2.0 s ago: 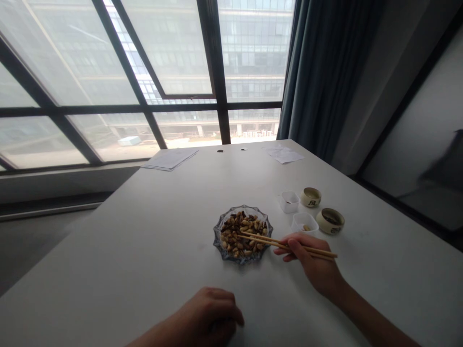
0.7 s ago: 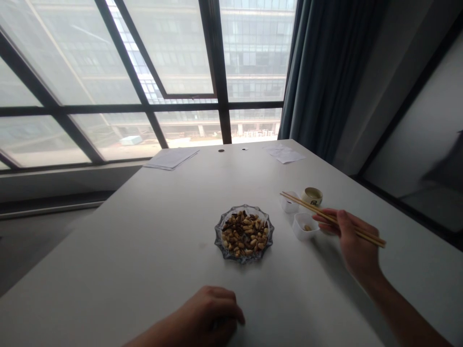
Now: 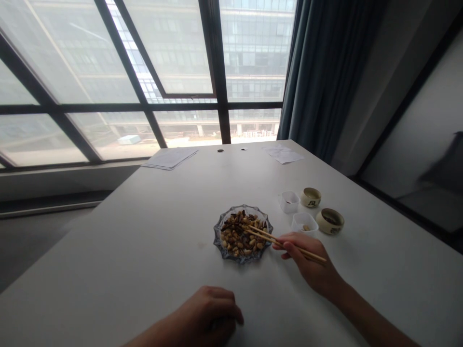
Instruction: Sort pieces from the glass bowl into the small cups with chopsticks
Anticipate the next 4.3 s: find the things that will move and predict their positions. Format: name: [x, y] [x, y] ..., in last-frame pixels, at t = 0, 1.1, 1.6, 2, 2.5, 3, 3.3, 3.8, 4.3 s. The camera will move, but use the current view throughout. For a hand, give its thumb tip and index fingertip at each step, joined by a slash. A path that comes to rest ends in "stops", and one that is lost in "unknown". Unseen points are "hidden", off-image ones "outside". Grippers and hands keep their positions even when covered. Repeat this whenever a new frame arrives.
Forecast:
pair of wooden chopsticks: [287, 244] [371, 214] [292, 239] [286, 241] [378, 211] [376, 212] [320, 227] [290, 238] [340, 221]
pale oblong nut: hidden hidden hidden hidden hidden hidden hidden [250, 231] [274, 213]
right hand: [284, 242]/[274, 243] [373, 200]/[365, 207] [293, 237]/[284, 237] [287, 239]/[276, 238] [384, 197]/[370, 203] [380, 198]/[370, 205] [325, 215]/[315, 223] [290, 229]/[280, 236] [345, 207]/[330, 213]

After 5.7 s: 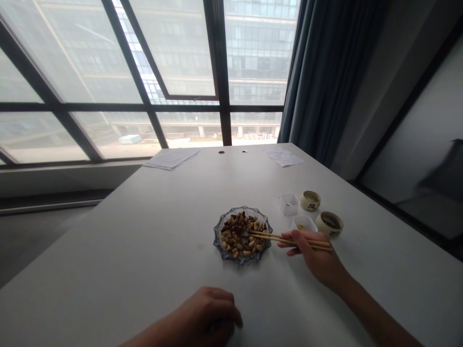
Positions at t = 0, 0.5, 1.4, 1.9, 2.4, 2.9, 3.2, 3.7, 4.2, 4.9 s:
pair of wooden chopsticks: [292, 241] [324, 225] [340, 217] [323, 222] [286, 244] [292, 241] [283, 242] [283, 243] [288, 233] [340, 216]
dark dried fruit piece: hidden [271, 207] [293, 195] hidden hidden hidden hidden hidden hidden hidden
right hand: [290, 230]/[280, 236] [331, 211]/[316, 218] [350, 206]/[333, 211] [332, 214]/[315, 217] [287, 236]/[276, 242] [293, 232]/[282, 237] [283, 237]/[273, 239] [283, 236]/[273, 238] [295, 224]/[284, 228] [352, 206]/[335, 211]

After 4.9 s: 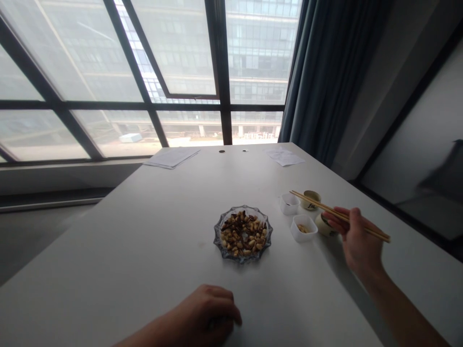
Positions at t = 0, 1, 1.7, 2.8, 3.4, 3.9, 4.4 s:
pair of wooden chopsticks: [340, 216] [286, 243] [283, 241] [335, 219] [284, 244] [286, 240] [334, 220]
dark red dried fruit piece: hidden hidden hidden hidden hidden [243, 222] [288, 193]
right hand: [352, 206]/[335, 210] [285, 236]/[274, 239] [283, 235]/[273, 236] [340, 210]/[325, 212] [286, 240]/[274, 241] [290, 233]/[278, 235] [340, 210]/[326, 212]

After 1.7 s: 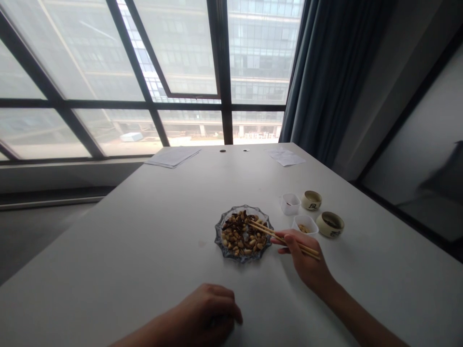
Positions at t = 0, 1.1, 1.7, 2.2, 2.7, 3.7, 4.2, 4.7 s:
pair of wooden chopsticks: [284, 240] [336, 219] [285, 243] [287, 240] [335, 220] [316, 226] [281, 242] [301, 232]
dark red dried fruit piece: hidden hidden hidden [245, 222] [289, 193] hidden hidden hidden
right hand: [284, 235]/[274, 235] [341, 210]/[326, 213] [287, 239]/[275, 240] [291, 232]/[279, 235] [342, 210]/[327, 212] [321, 218]/[308, 219] [282, 240]/[270, 240] [305, 224]/[293, 224]

